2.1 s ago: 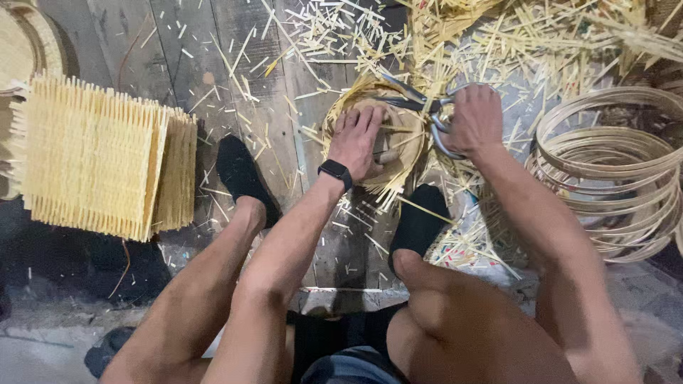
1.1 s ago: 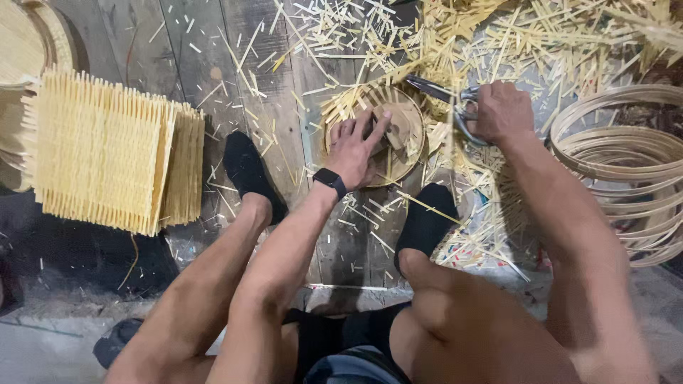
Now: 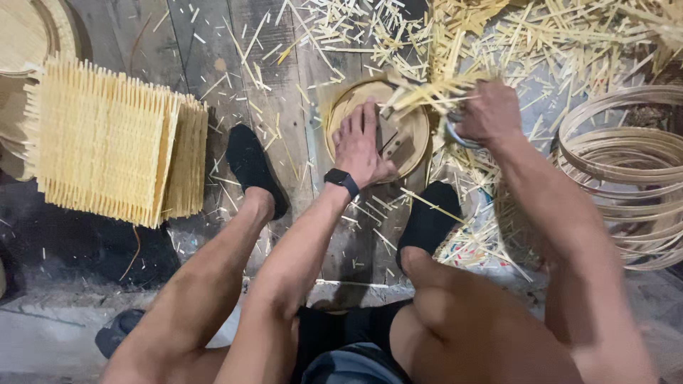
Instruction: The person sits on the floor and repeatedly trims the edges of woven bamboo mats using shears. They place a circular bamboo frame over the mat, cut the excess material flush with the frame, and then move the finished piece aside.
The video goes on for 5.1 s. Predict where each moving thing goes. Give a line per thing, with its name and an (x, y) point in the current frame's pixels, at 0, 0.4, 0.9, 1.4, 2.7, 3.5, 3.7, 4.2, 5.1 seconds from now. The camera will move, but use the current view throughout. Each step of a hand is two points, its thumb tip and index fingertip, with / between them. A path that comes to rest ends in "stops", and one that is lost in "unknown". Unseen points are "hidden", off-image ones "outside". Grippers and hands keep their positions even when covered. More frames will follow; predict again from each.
metal shears: (450, 112) (445, 106) (452, 106) (438, 102) (524, 78) stops
round wooden mold with block handle: (379, 132) (377, 137) (379, 130) (381, 136) (386, 145) (392, 141) (393, 131) (390, 123) (457, 144)
round woven bamboo tray: (377, 130) (373, 134) (376, 130) (379, 135) (387, 142) (392, 137) (393, 129) (384, 115) (334, 137)
left hand: (386, 164)/(369, 98) (387, 170)/(377, 100) (393, 167)/(383, 102) (373, 176)/(399, 120) (374, 99)/(370, 93) (345, 144)/(337, 141) (356, 163)/(363, 164) (349, 157)/(348, 151) (297, 145)/(292, 136)
right hand: (459, 115)/(477, 106) (455, 114)/(480, 105) (459, 109)/(487, 97) (456, 106)/(466, 91) (426, 122)/(432, 124) (437, 146)/(439, 157) (433, 162)/(432, 166) (442, 141)/(441, 137) (487, 156)/(472, 131)

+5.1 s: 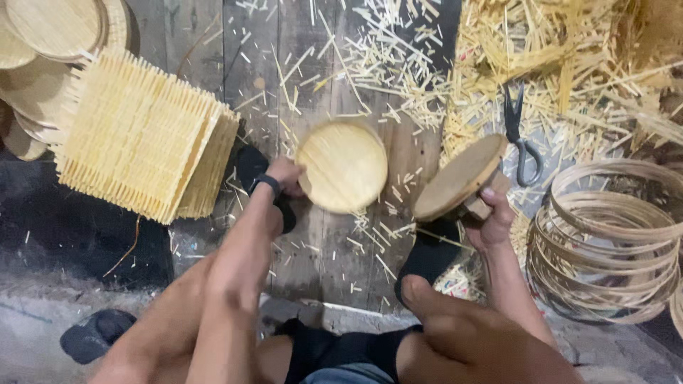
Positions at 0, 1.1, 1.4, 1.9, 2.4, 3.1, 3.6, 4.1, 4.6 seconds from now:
round wooden mold with block handle: (462, 179) (381, 161) (383, 161) hidden hidden hidden hidden hidden hidden
woven bamboo mat: (139, 137) (140, 137) (203, 82) (387, 150) (377, 147) (373, 147) (379, 155) stops
single bamboo hoop: hidden hidden hidden hidden hidden (630, 118) (628, 108) (561, 122) (457, 79)
bunch of bamboo hoops: hidden hidden hidden hidden (642, 190) (616, 127) (615, 122) (590, 122) (636, 150)
left hand: (306, 166)/(301, 158) (188, 152)/(176, 155) (239, 136)/(236, 119) (336, 164)/(315, 144) (331, 156)/(324, 148) (328, 155)/(322, 147) (333, 149)/(296, 122) (504, 176)/(511, 171) (450, 164)/(475, 161)
right hand: (487, 192)/(474, 172) (419, 187)/(410, 191) (451, 178)/(441, 175) (433, 169)/(437, 161) (497, 171)/(523, 157) (567, 151)/(574, 147) (572, 142)/(578, 141) (556, 133)/(542, 135) (641, 167)/(612, 156)

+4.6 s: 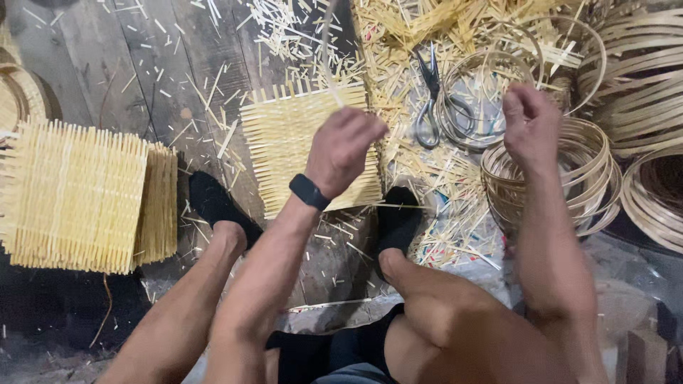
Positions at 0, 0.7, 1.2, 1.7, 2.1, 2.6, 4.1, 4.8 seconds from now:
single bamboo hoop: (336, 59) (342, 144) (316, 139) (315, 162) (315, 159) (319, 160) (315, 156) (308, 152)
bunch of bamboo hoops: (523, 77) (502, 89) stops
left hand: (362, 138)/(380, 129) (268, 137)/(279, 152) (235, 151)/(243, 155) (269, 173)/(263, 169) (268, 166)/(261, 163) (273, 167)/(269, 165) (291, 108)/(292, 108) (291, 102)/(290, 110)
right hand: (519, 89)/(499, 88) (402, 99)/(390, 119) (388, 138)/(392, 113) (361, 146)/(365, 140) (361, 146)/(368, 144) (363, 149)/(374, 139) (311, 191)/(289, 173) (307, 98)/(316, 108)

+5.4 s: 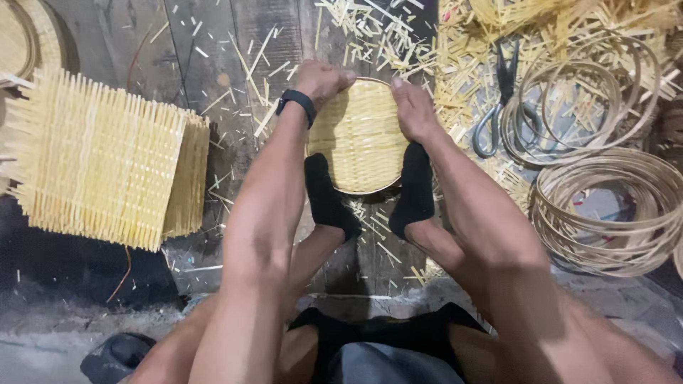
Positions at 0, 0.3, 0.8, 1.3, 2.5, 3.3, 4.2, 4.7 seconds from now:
metal shears: (505, 98) (505, 98) (505, 98) (505, 98) (505, 98) (505, 98) (510, 103) (486, 167)
woven bamboo mat: (361, 134) (364, 144) (361, 144) (384, 141) (389, 156) (396, 141) (397, 143) (392, 147)
single bamboo hoop: (361, 135) (364, 140) (361, 142) (384, 140) (389, 156) (395, 144) (396, 145) (391, 149)
left hand: (352, 77)/(336, 89) (338, 82)/(322, 62) (313, 122)/(317, 124) (369, 117)/(371, 95) (336, 166)/(328, 152) (405, 172)/(385, 114) (403, 174)/(386, 116) (419, 169)/(388, 120)
right hand: (395, 82)/(393, 97) (335, 61)/(338, 72) (316, 100)/(340, 97) (561, 139)/(573, 123) (367, 162)/(387, 112) (494, 145)/(530, 124) (515, 128)/(530, 126) (471, 181)/(491, 181)

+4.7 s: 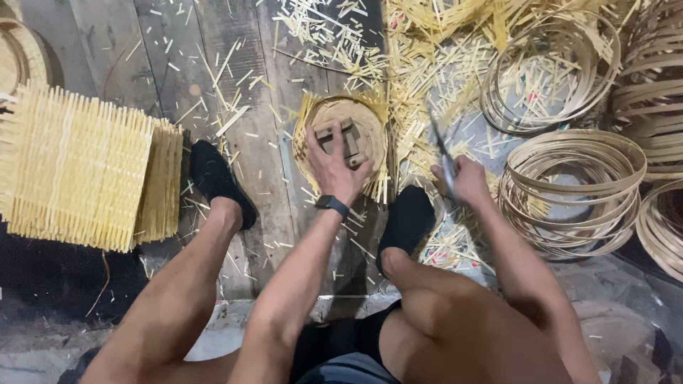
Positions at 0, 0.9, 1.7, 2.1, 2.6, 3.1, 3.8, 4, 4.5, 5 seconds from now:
metal shears: (445, 160) (428, 130) (424, 118) (425, 121) (412, 121) (391, 115) (412, 124) (393, 119) (398, 123) (408, 120)
left hand: (371, 162)/(334, 117) (378, 162)/(352, 122) (364, 184)/(363, 134) (373, 152)/(323, 123) (372, 153)/(345, 130) (374, 168)/(360, 134) (360, 161)/(327, 132) (369, 161)/(331, 128) (361, 179)/(348, 129) (368, 169)/(339, 125)
right hand: (430, 174)/(453, 173) (425, 141)/(448, 127) (431, 130)/(447, 119) (426, 137)/(454, 114) (419, 126)/(437, 112) (405, 130)/(429, 113) (419, 131)/(434, 119) (404, 130)/(422, 115) (413, 126)/(422, 115) (424, 125)/(435, 115)

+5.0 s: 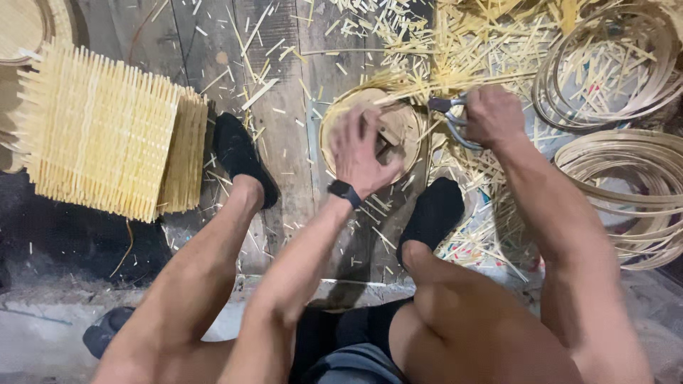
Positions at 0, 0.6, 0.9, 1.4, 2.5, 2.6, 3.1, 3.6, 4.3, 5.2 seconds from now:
metal shears: (448, 107) (434, 103) (445, 115) (464, 102) (497, 92) stops
round wooden mold with block handle: (376, 137) (377, 138) (377, 142) (374, 146) (382, 158) (382, 158) (385, 154) (389, 135) (412, 131) (444, 144)
woven bamboo mat: (375, 137) (376, 138) (377, 143) (373, 146) (382, 154) (383, 153) (385, 152) (389, 135) (404, 120) (340, 125)
single bamboo hoop: (375, 137) (376, 138) (377, 143) (373, 146) (382, 154) (383, 153) (385, 152) (389, 135) (404, 120) (340, 125)
left hand: (399, 157)/(374, 108) (406, 164)/(383, 112) (400, 175)/(390, 121) (386, 186)/(396, 134) (387, 108)/(385, 104) (391, 106)/(387, 100) (343, 148)/(339, 149) (351, 161)/(356, 167) (368, 164)/(365, 143) (284, 105)/(297, 127)
right hand: (463, 113)/(477, 103) (441, 122)/(466, 101) (457, 122)/(478, 113) (464, 115)/(486, 106) (420, 134)/(427, 133) (420, 132)/(427, 133) (428, 160)/(430, 158) (431, 160)/(429, 163) (422, 148)/(430, 121) (482, 151)/(450, 130)

